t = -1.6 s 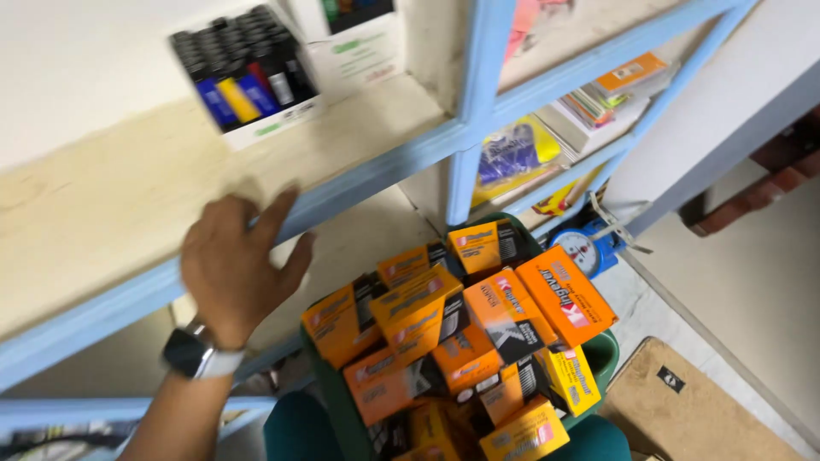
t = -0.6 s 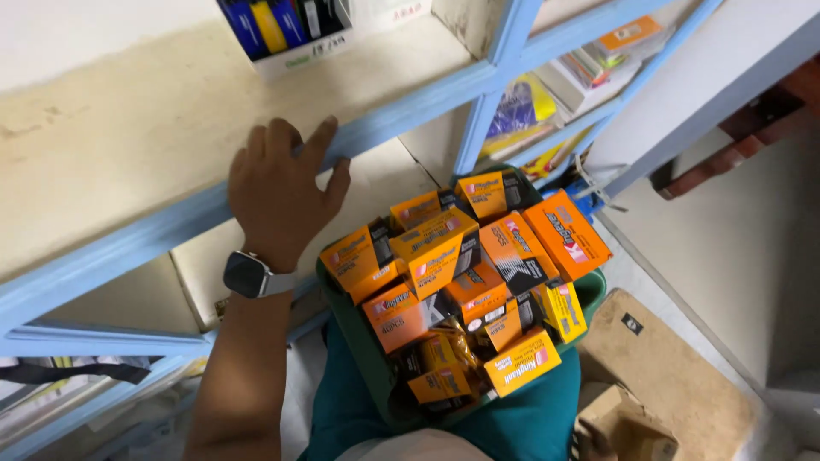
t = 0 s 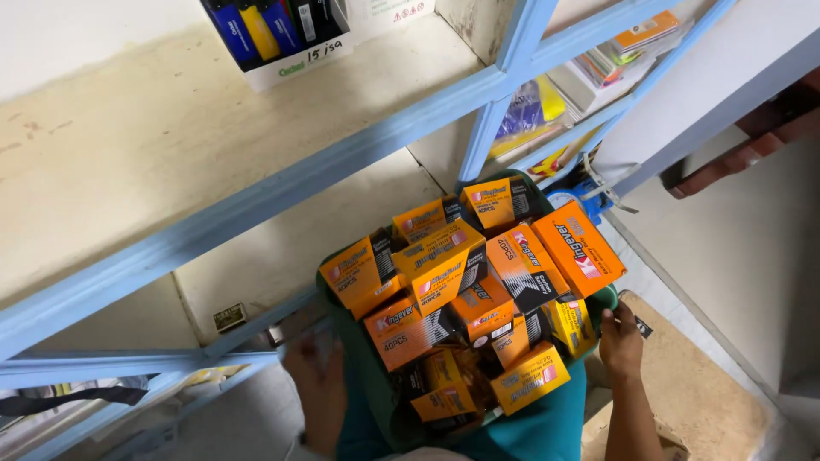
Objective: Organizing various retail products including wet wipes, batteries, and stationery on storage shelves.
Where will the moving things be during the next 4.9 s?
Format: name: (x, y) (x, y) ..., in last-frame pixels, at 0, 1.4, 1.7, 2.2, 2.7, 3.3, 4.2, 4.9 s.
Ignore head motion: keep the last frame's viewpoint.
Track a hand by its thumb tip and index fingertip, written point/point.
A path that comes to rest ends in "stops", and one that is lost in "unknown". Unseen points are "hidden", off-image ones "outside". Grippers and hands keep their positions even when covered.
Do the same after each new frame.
white display tray of lighters: (279, 36) (300, 20) (300, 10) (296, 11) (295, 4) (287, 19) stops
yellow-orange and black battery box: (442, 265) (442, 265) (442, 265) (442, 265) (442, 265) (442, 265) (446, 291) (383, 231)
left hand: (343, 339)/(319, 330) (278, 104)/(245, 103) (282, 88)/(259, 92) (290, 27)/outside (293, 6)/outside (289, 97)/(255, 88) (438, 322)/(430, 259) (335, 293)/(345, 250)
right hand: (606, 308)/(613, 298) (497, 173)/(487, 140) (353, 93)/(357, 55) (338, 101)/(349, 61) (338, 102)/(350, 63) (334, 100)/(344, 61) (563, 383)/(561, 371) (424, 253)/(453, 176)

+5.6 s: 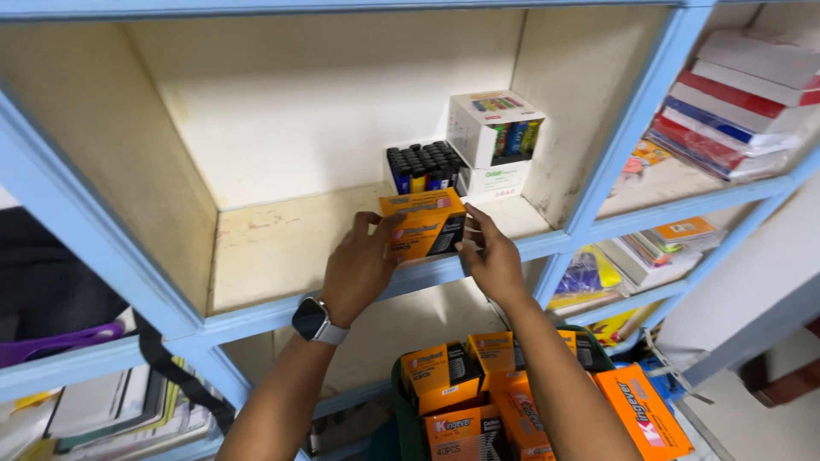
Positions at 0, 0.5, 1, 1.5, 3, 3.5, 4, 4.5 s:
yellow-orange and black battery box: (424, 224) (350, 212) (358, 186) (357, 171) stops
left hand: (398, 260)/(399, 216) (354, 211)/(360, 196) (363, 187)/(371, 166) (362, 173)/(365, 156) (366, 178)/(364, 148) (367, 185)/(364, 148) (383, 173)/(388, 152) (524, 428)/(545, 400)
right hand: (459, 246)/(467, 203) (397, 241)/(392, 193) (398, 218)/(397, 171) (396, 228)/(385, 188) (392, 236)/(382, 201) (392, 233)/(382, 202) (456, 300)/(445, 277) (646, 454)/(672, 419)

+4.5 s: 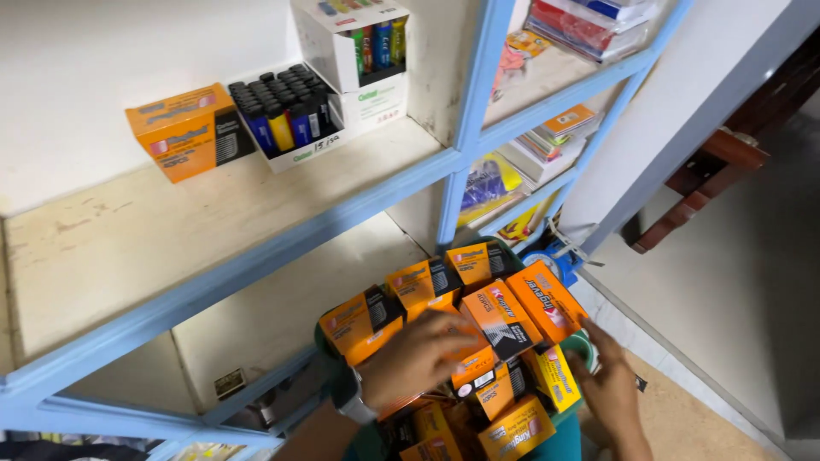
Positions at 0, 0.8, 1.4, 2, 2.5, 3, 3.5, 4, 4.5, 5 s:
orange Kingever battery box: (548, 302) (567, 310) (562, 362) (453, 309) (267, 182) (244, 192) (221, 196) (130, 210) (98, 200) (98, 176)
left hand: (460, 372)/(475, 340) (459, 412)/(467, 373) (512, 384)/(509, 300) (414, 346)/(393, 266) (247, 234)/(181, 146) (232, 226)/(177, 163) (206, 226)/(178, 178) (96, 224)/(97, 213) (76, 203)/(58, 189) (81, 177)/(65, 161)
right hand: (568, 353)/(586, 317) (553, 354)/(594, 318) (566, 401)/(623, 354) (486, 344)/(506, 261) (333, 215)/(320, 117) (298, 206)/(275, 138) (281, 202)/(256, 151) (210, 214)/(178, 169) (186, 216)/(146, 162) (185, 216)/(145, 162)

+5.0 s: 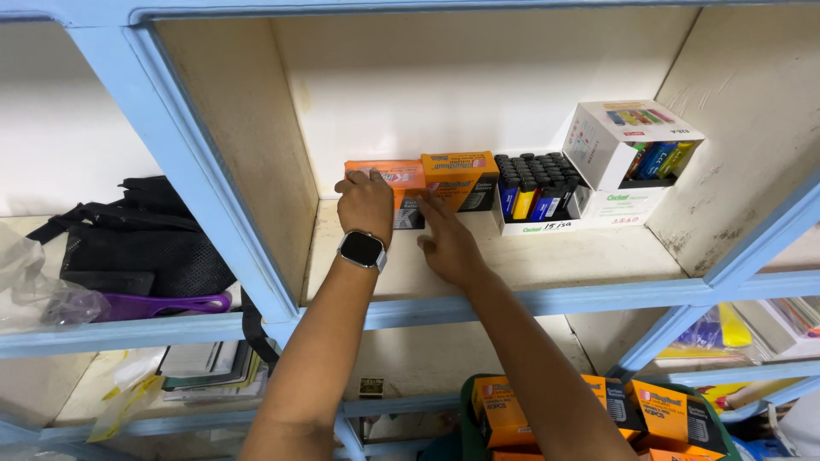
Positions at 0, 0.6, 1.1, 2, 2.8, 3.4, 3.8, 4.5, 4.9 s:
orange Kingever battery box with handwritten price: outside outside outside outside outside (650, 419) (502, 263) (484, 240) (478, 225)
left hand: (370, 187)/(366, 173) (372, 199)/(376, 164) (378, 193)/(376, 167) outside/(710, 442) outside (594, 432)/(623, 399) (479, 282)/(479, 244) (460, 243)/(474, 213) (459, 215)/(470, 199)
right hand: (421, 241)/(418, 192) (410, 242)/(416, 201) (438, 250)/(436, 218) outside outside outside/(714, 457) (536, 289)/(547, 251) (522, 252)/(512, 218) (517, 231)/(508, 203)

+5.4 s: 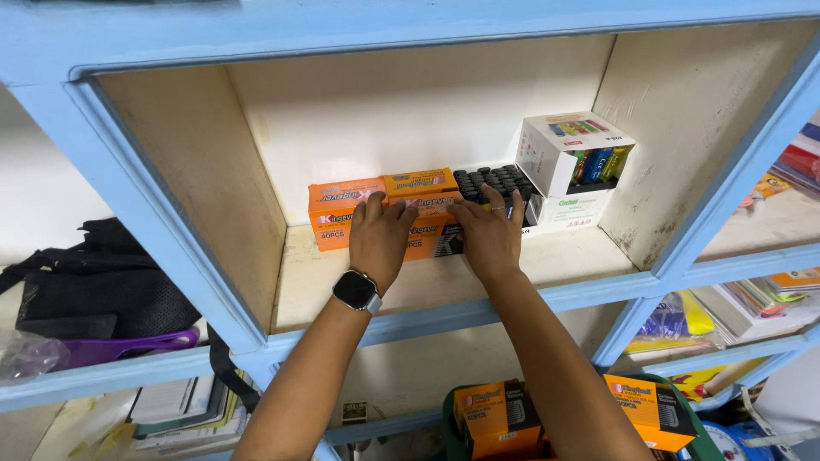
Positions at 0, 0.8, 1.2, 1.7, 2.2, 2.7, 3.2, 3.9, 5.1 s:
orange Kingever battery box: outside outside outside outside outside outside (443, 340) (360, 277) (350, 249)
left hand: (402, 221)/(413, 204) (408, 228)/(419, 198) (421, 238)/(430, 212) outside outside outside/(561, 444) (411, 376)/(405, 328) (334, 302)/(340, 266) (333, 253)/(335, 234)
right hand: (463, 228)/(451, 206) (472, 241)/(464, 203) (618, 413)/(621, 383) outside outside outside (498, 377)/(498, 332) (406, 295)/(393, 252) (395, 264)/(385, 229)

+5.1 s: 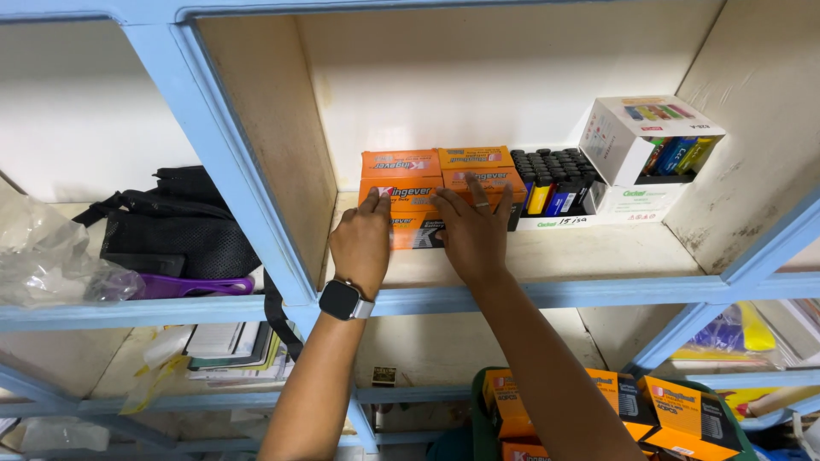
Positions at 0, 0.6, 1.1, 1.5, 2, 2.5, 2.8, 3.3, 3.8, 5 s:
yellow-orange and black battery box: (510, 402) (510, 402) (510, 402) (510, 402) (510, 402) (510, 402) (510, 402) (535, 396) outside (505, 245)
left hand: (381, 216)/(384, 197) (384, 160)/(359, 165) (382, 162)/(355, 163) (382, 161)/(362, 171) (441, 185)/(423, 163) (425, 177)/(418, 183) (460, 205)/(455, 215) (530, 429)/(525, 350) outside (474, 266)/(480, 231)
right hand: (441, 235)/(436, 197) (428, 224)/(438, 179) (480, 198)/(534, 170) (483, 213)/(530, 181) (492, 216)/(514, 182) (529, 234)/(553, 198) (662, 398)/(666, 379) outside outside/(617, 443) (531, 270)/(547, 213)

